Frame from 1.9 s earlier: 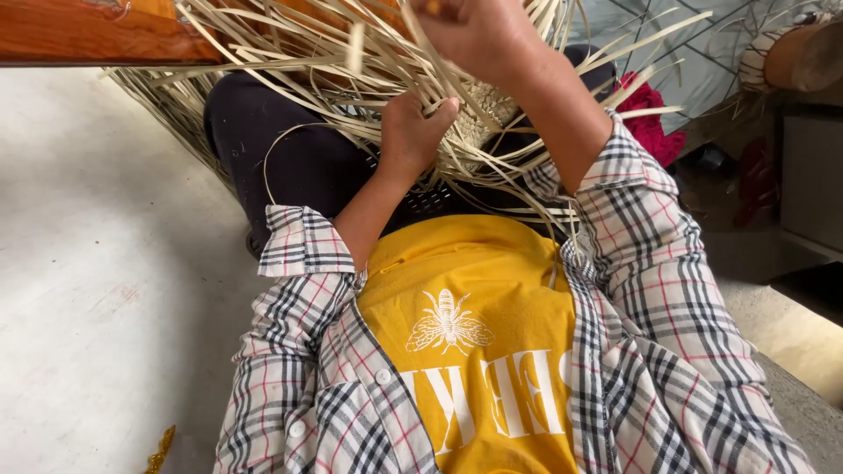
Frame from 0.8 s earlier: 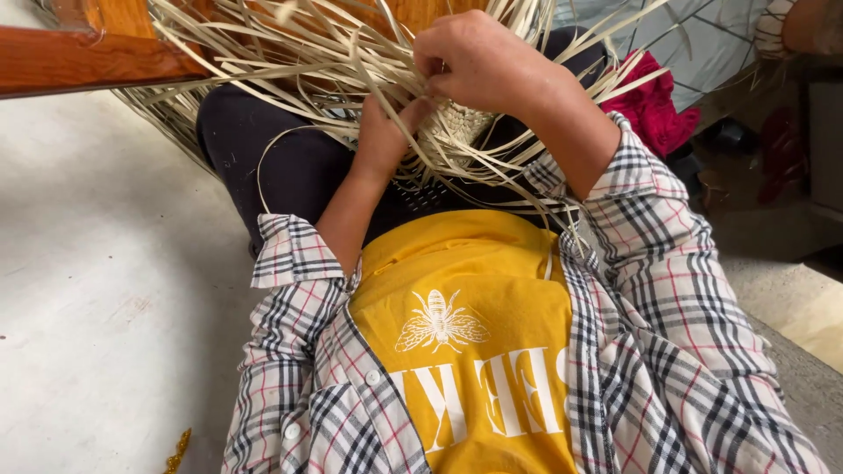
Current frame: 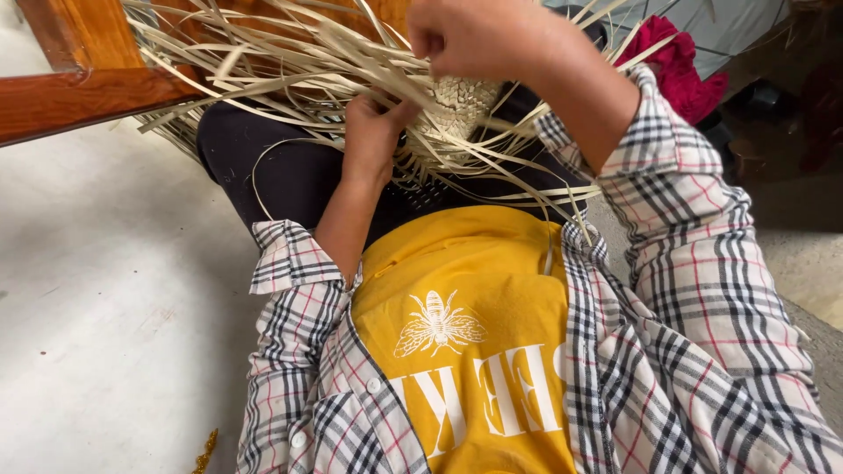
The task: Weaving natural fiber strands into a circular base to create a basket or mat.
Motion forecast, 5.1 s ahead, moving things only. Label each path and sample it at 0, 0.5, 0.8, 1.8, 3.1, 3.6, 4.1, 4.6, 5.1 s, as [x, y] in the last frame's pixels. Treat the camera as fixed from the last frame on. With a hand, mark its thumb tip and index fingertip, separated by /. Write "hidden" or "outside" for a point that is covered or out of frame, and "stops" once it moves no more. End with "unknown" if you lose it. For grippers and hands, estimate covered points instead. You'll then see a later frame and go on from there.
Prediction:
left hand: [415, 105]/[411, 101] [420, 98]/[421, 108] [427, 98]/[427, 102] [430, 105]/[431, 96] [399, 112]/[397, 110] [407, 108]/[393, 114] [399, 108]/[384, 105] [388, 115]/[376, 108] [404, 106]/[390, 77]
right hand: [441, 75]/[427, 52] [416, 96]/[406, 50] [444, 66]/[430, 51] [383, 70]/[375, 59] [436, 79]/[432, 83] [448, 95]/[447, 102] [434, 102]/[440, 104] stops

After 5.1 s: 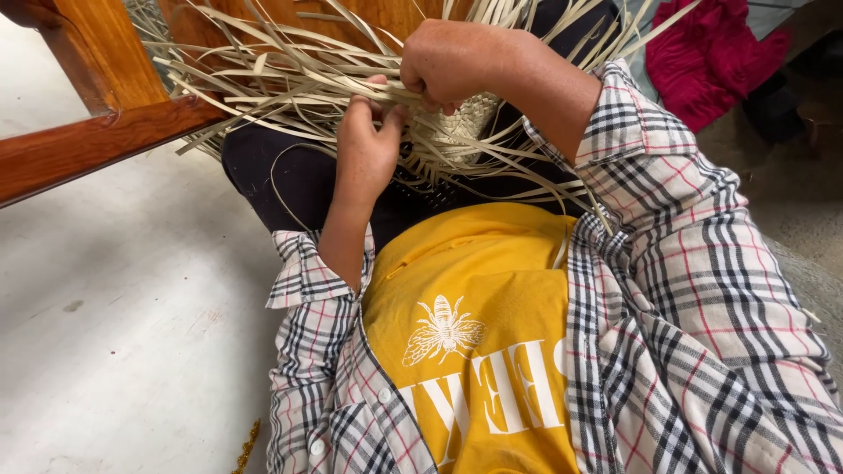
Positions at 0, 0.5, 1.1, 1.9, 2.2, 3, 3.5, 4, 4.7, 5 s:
left hand: [401, 111]/[384, 83] [416, 117]/[404, 135] [427, 109]/[420, 123] [422, 114]/[425, 105] [425, 115]/[424, 104] [431, 110]/[430, 108] [428, 115]/[425, 104] [429, 119]/[427, 109] [432, 112]/[429, 104] [426, 124]/[423, 121]
right hand: [434, 104]/[435, 108] [425, 96]/[431, 98] [453, 75]/[454, 90] [444, 118]/[442, 115] [443, 119]/[441, 116] [446, 93]/[439, 87] [441, 96]/[433, 93] [422, 106]/[422, 106] [456, 107]/[456, 103] [411, 113]/[417, 103]

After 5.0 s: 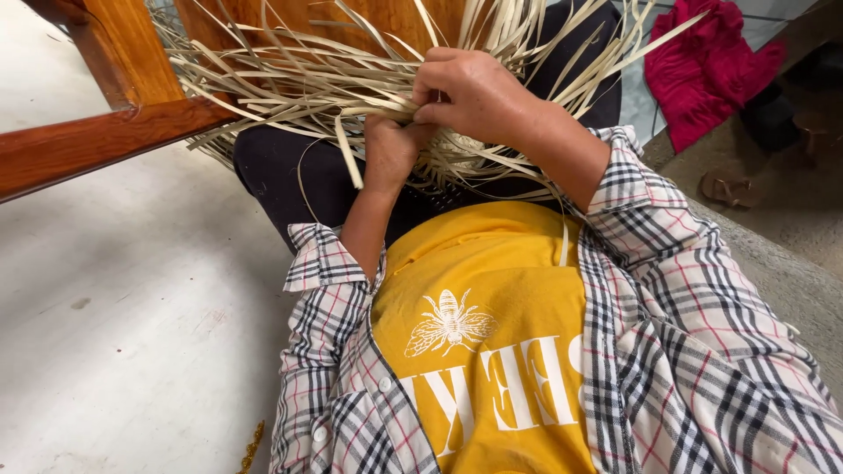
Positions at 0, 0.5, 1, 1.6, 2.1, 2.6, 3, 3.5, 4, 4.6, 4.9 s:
left hand: [433, 125]/[431, 122] [433, 122]/[437, 107] [435, 112]/[439, 106] [434, 109]/[434, 105] [434, 117]/[424, 137] [415, 117]/[411, 103] [431, 124]/[429, 130] [429, 124]/[427, 127] [429, 122]/[427, 134] [435, 123]/[432, 132] [434, 125]/[437, 114]
right hand: [419, 114]/[426, 104] [462, 140]/[461, 132] [484, 134]/[492, 127] [464, 93]/[464, 91] [453, 95]/[455, 92] [440, 100]/[406, 73] [428, 110]/[427, 104] [443, 111]/[431, 102] [442, 102]/[434, 102] [441, 101]/[450, 107] [436, 92]/[425, 77]

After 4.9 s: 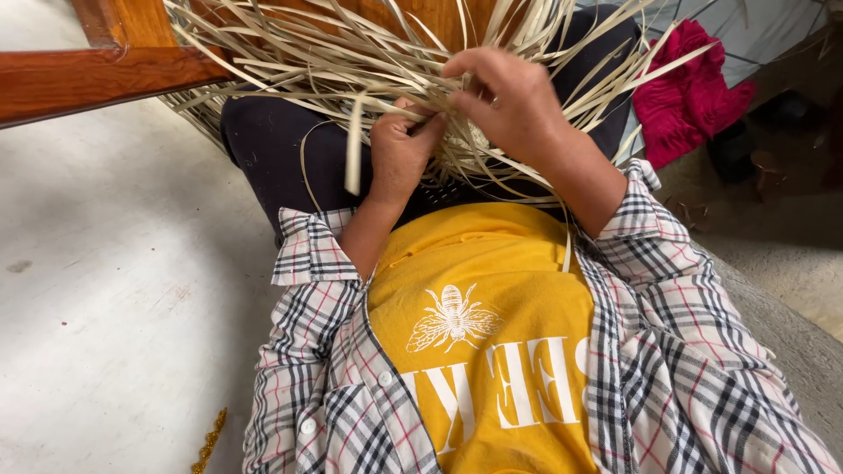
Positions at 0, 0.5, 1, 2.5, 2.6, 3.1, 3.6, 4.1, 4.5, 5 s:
left hand: [446, 120]/[451, 111] [447, 121]/[442, 109] [454, 111]/[443, 117] [452, 123]/[452, 113] [453, 124]/[456, 115] [450, 111]/[449, 118] [434, 122]/[433, 130] [446, 134]/[445, 134] [445, 136]/[440, 151] [443, 138]/[438, 150]
right hand: [456, 88]/[452, 71] [444, 94]/[452, 101] [449, 114]/[450, 111] [429, 89]/[430, 87] [451, 79]/[453, 73] [559, 59]/[563, 30] [465, 123]/[463, 112] [428, 112]/[425, 101] [425, 125]/[422, 114] [417, 120]/[407, 112]

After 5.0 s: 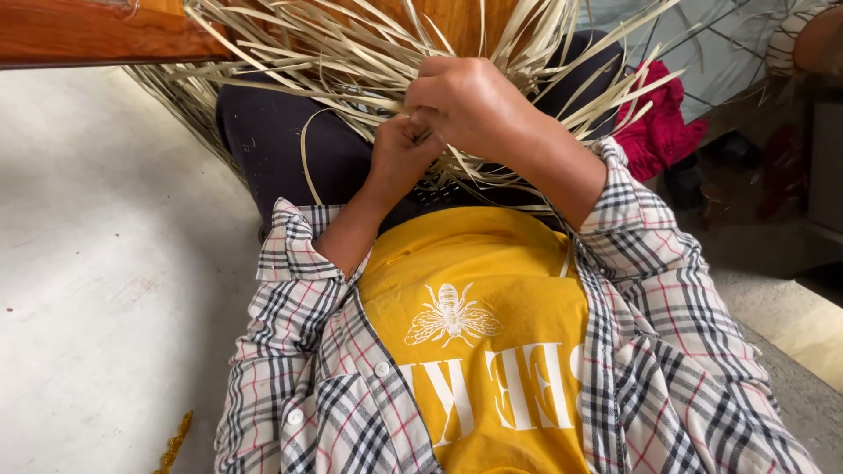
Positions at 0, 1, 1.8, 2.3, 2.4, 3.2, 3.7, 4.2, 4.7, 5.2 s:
left hand: [439, 140]/[433, 151] [436, 121]/[436, 107] [447, 124]/[444, 120] [448, 125]/[446, 117] [448, 127]/[444, 121] [451, 120]/[449, 107] [446, 122]/[443, 123] [452, 121]/[446, 120] [447, 115]/[444, 110] [447, 115]/[435, 131]
right hand: [422, 116]/[413, 107] [459, 131]/[468, 125] [453, 116]/[458, 116] [446, 109]/[448, 88] [443, 103]/[455, 91] [465, 100]/[467, 89] [463, 115]/[464, 100] [460, 112]/[470, 101] [470, 134]/[474, 123] [469, 126]/[470, 136]

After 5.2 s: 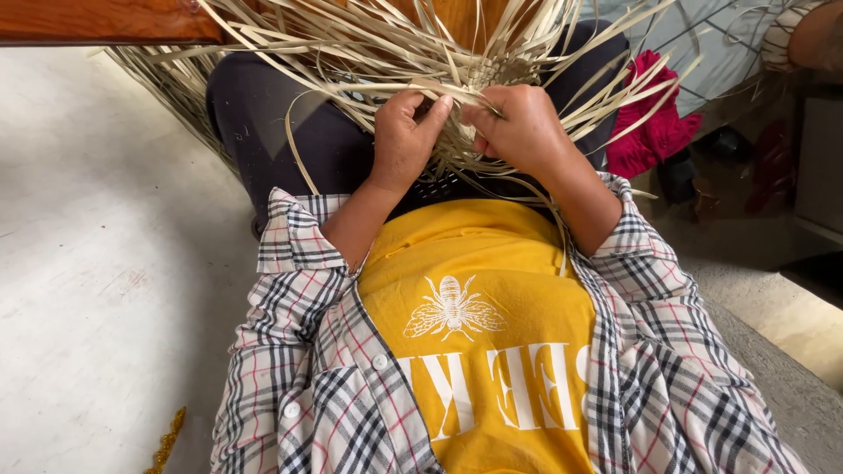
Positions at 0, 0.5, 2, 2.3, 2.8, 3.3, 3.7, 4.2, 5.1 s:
partly woven straw basket with loose strands: [472, 97] [470, 104] [472, 113] [474, 113] [474, 115] [473, 114] [478, 117] [472, 115] [471, 113]
left hand: [446, 104]/[433, 120] [448, 103]/[452, 101] [458, 103]/[451, 91] [457, 114]/[453, 95] [460, 114]/[460, 117] [456, 107]/[454, 99] [458, 107]/[448, 108] [454, 97]/[454, 107] [448, 108]/[450, 99]
right hand: [468, 116]/[470, 127] [470, 112]/[449, 112] [458, 91]/[459, 71] [441, 81]/[460, 75] [435, 83]/[439, 67] [482, 95]/[492, 89] [450, 77]/[443, 52] [464, 101]/[467, 80] [477, 127]/[477, 113]

